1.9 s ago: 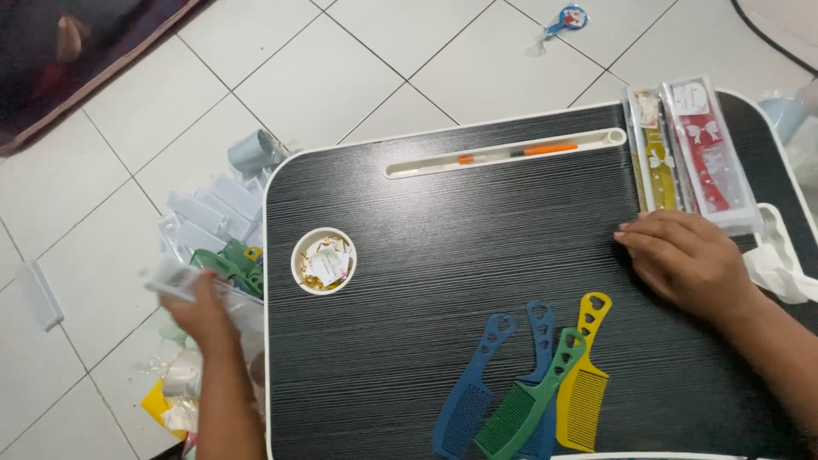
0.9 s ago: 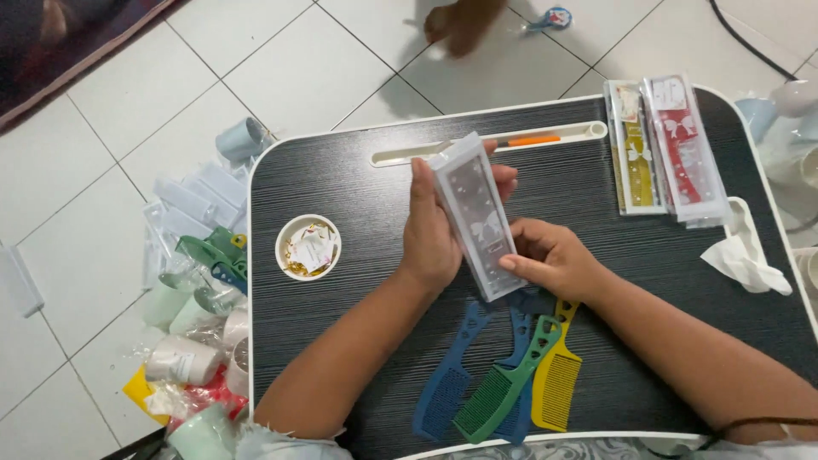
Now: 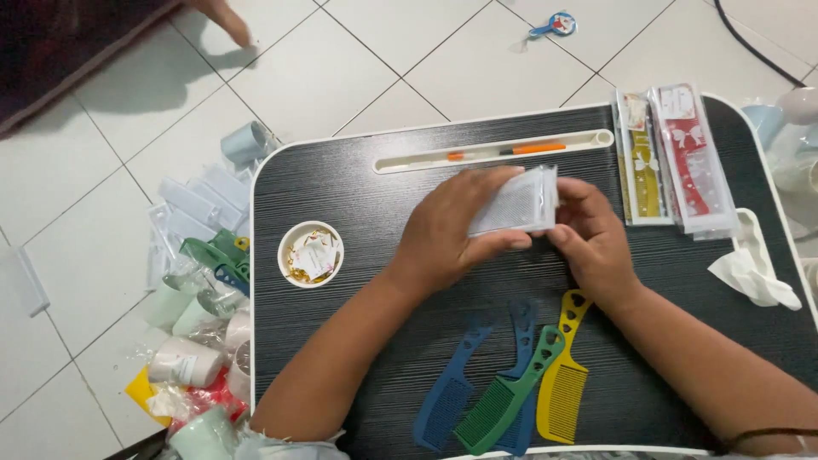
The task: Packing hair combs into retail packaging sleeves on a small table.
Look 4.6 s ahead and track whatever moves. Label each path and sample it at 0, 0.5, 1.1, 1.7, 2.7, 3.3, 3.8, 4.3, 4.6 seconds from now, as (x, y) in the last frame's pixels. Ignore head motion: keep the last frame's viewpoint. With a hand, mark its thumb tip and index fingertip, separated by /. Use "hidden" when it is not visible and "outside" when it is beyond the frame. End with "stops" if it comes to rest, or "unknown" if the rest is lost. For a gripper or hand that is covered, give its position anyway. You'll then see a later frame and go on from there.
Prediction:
clear plastic packaging sleeve: (509, 204) (475, 198) (474, 194) (471, 198) (426, 165) (425, 162) (423, 162) (418, 156) (418, 157)
blue comb: (452, 382) (452, 382) (452, 382) (452, 382) (450, 379) (513, 311) (486, 283) (536, 245) (532, 235)
blue comb: (520, 367) (520, 367) (520, 367) (520, 367) (520, 367) (520, 367) (520, 367) (536, 369) (536, 322)
green comb: (514, 391) (514, 391) (514, 391) (514, 391) (514, 391) (514, 391) (514, 391) (531, 379) (523, 331)
yellow comb: (564, 367) (564, 367) (564, 367) (564, 367) (564, 367) (564, 367) (564, 367) (614, 385) (560, 355)
left hand: (526, 236)/(517, 163) (526, 238)/(520, 175) (482, 180)/(526, 198) (448, 178)/(508, 211) (405, 158)/(461, 178) (400, 158)/(460, 176) (401, 156)/(460, 174) (398, 151)/(455, 169) (398, 151)/(455, 169)
right hand: (550, 229)/(547, 183) (545, 216)/(547, 175) (536, 238)/(532, 227) (512, 269)/(503, 258) (475, 345)/(470, 324) (501, 277)/(493, 259) (485, 303)/(463, 272) (601, 360)/(563, 308) (571, 325)/(551, 273)

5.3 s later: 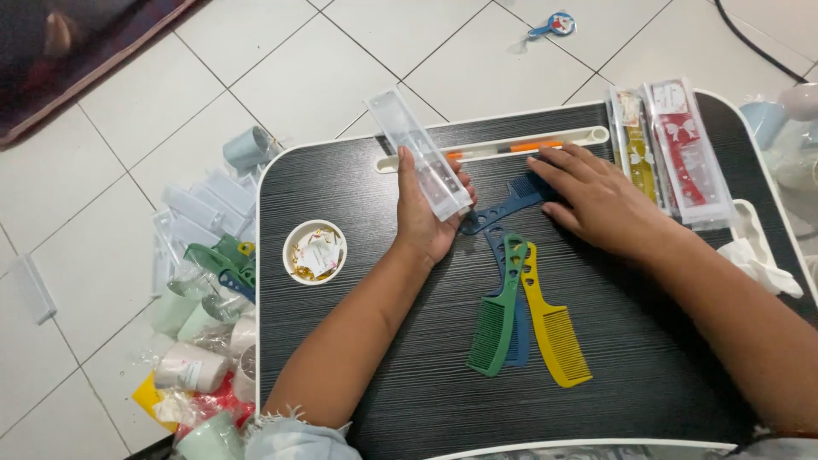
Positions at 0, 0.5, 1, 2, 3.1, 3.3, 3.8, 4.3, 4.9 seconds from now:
clear plastic packaging sleeve: (419, 153) (402, 159) (400, 158) (426, 177) (438, 176) stops
blue comb: (514, 201) (519, 213) (513, 236) (477, 242) (483, 239) stops
left hand: (395, 149)/(455, 165) (376, 155)/(437, 160) (377, 161)/(441, 162) (405, 175)/(467, 181) (414, 177)/(474, 188) stops
right hand: (545, 206)/(530, 168) (552, 224)/(559, 206) (534, 243)/(528, 237) (505, 266)/(501, 231) (509, 248)/(502, 228) (510, 251)/(505, 222) (508, 251)/(507, 219) (506, 250)/(502, 226) (510, 253)/(505, 232)

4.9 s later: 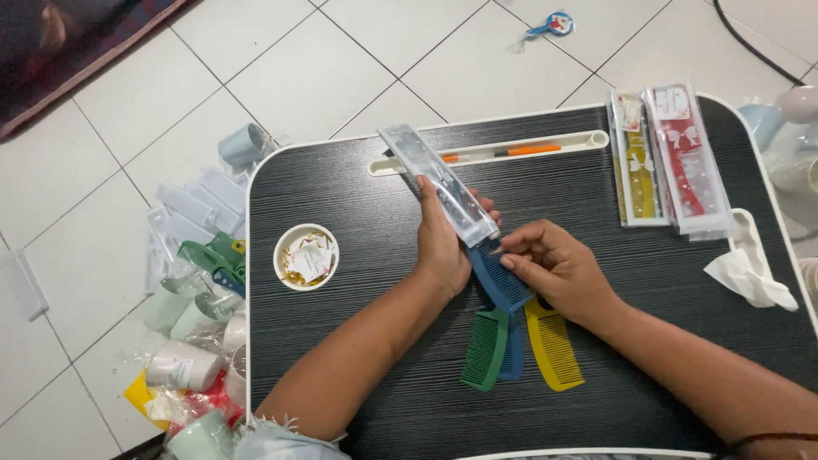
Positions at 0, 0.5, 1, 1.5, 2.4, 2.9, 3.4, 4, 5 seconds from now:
clear plastic packaging sleeve: (440, 185) (442, 185) (445, 187) (467, 195) (486, 191) (483, 190) (487, 191) (492, 200) (484, 196)
blue comb: (483, 252) (485, 257) (484, 253) (497, 266) (508, 275) (532, 278) (538, 281) (535, 300) (540, 291)
left hand: (413, 182)/(473, 195) (413, 182)/(474, 195) (416, 184)/(478, 199) (440, 186)/(502, 211) (469, 183)/(519, 209) (535, 237)/(527, 213) (544, 258)/(537, 214) (549, 259)/(541, 231) (488, 194)/(528, 209)
right hand: (508, 261)/(504, 239) (512, 266)/(507, 239) (508, 259)/(507, 243) (511, 256)/(512, 237) (513, 262)/(514, 256) (524, 250)/(523, 244) (528, 254)/(530, 248) (534, 247)/(523, 244) (512, 270)/(515, 266)

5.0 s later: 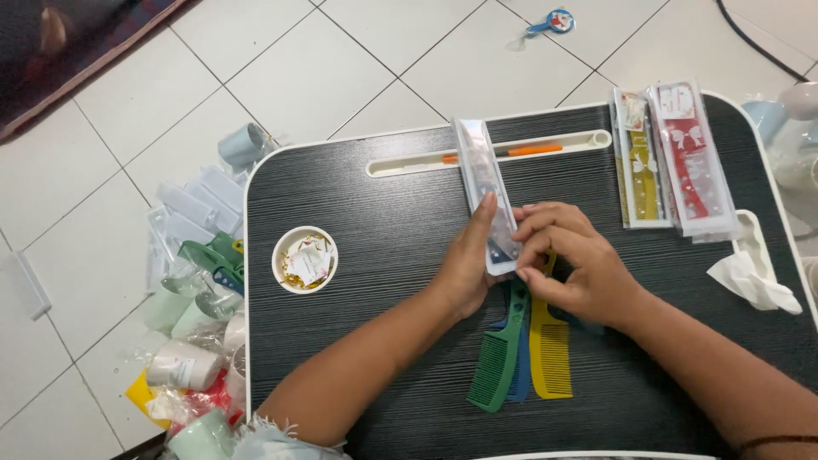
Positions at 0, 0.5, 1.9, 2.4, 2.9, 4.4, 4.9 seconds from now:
clear plastic packaging sleeve: (486, 195) (486, 191) (480, 191) (438, 172) (449, 179) (250, 254) (269, 261)
blue comb: (542, 291) (546, 291) (511, 309) (495, 283) (484, 264) (285, 315) (288, 313)
left hand: (489, 194)/(530, 209) (510, 206)/(531, 216) (502, 198)/(511, 210) (450, 172)/(474, 182) (461, 180)/(486, 190) (233, 267)/(295, 250) (247, 262)/(303, 267)
right hand: (514, 270)/(517, 266) (519, 264)/(520, 243) (513, 265)/(517, 239) (520, 336)/(514, 296) (525, 332)/(494, 258) (514, 271)/(498, 255) (468, 289)/(453, 280)

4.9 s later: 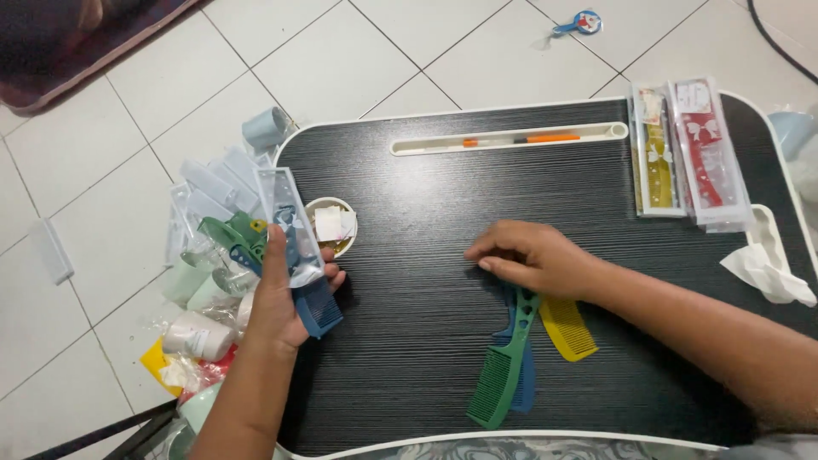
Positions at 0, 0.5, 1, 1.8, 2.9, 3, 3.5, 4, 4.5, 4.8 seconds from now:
clear plastic packaging sleeve: (290, 226) (291, 229) (306, 210) (487, 153) (486, 156) (486, 156) (492, 160) (505, 163) (516, 170) (514, 168)
blue comb: (305, 277) (309, 281) (329, 264) (506, 200) (505, 201) (504, 201) (506, 194) (508, 171) (516, 170) (515, 168)
small white label card: (331, 224) (334, 219) (396, 194) (518, 234) (521, 219) (519, 213) (518, 208) (522, 200) (531, 200) (531, 200)
left hand: (271, 225)/(322, 236) (270, 231)/(324, 232) (290, 211)/(348, 209) (492, 151)/(515, 160) (485, 152)/(513, 159) (485, 152)/(513, 159) (486, 154)/(517, 159) (494, 159)/(537, 164) (499, 167)/(551, 173) (501, 166)/(551, 176)
right hand: (482, 262)/(468, 253) (371, 266)/(344, 241) (420, 214)/(405, 199) (526, 254)/(522, 238) (521, 256)/(516, 236) (521, 262)/(518, 236) (529, 256)/(530, 230) (531, 238)/(532, 224) (541, 237)/(553, 226) (540, 234)/(545, 224)

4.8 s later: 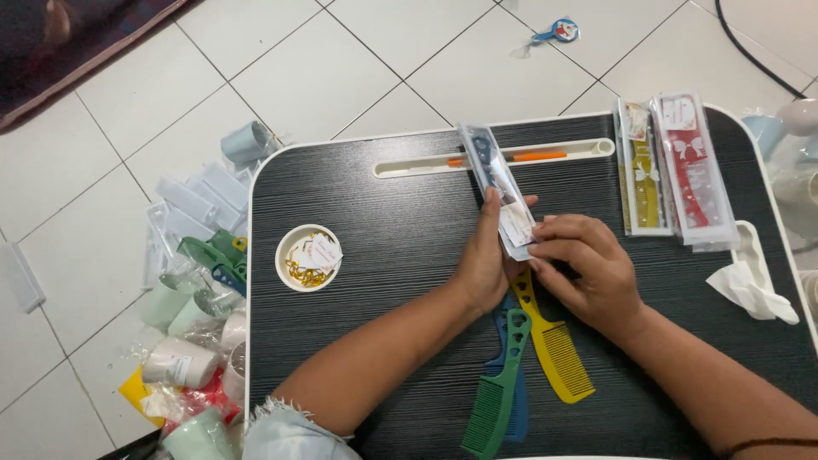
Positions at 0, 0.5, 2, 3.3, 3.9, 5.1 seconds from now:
clear plastic packaging sleeve: (498, 192) (509, 199) (516, 186) (528, 307) (533, 309) (527, 313)
blue comb: (500, 192) (508, 196) (515, 184) (528, 307) (533, 309) (527, 313)
small white label card: (516, 226) (520, 224) (540, 213) hidden hidden hidden
left hand: (485, 189)/(536, 195) (487, 193)/(532, 203) (501, 189)/(531, 202) (571, 288)/(559, 263) (564, 279)/(550, 241) (554, 262)/(563, 248)
right hand: (527, 260)/(531, 251) (529, 266)/(532, 256) (574, 247)/(587, 232) (589, 285)/(595, 272) (585, 275)/(588, 262) (570, 278)/(572, 264)

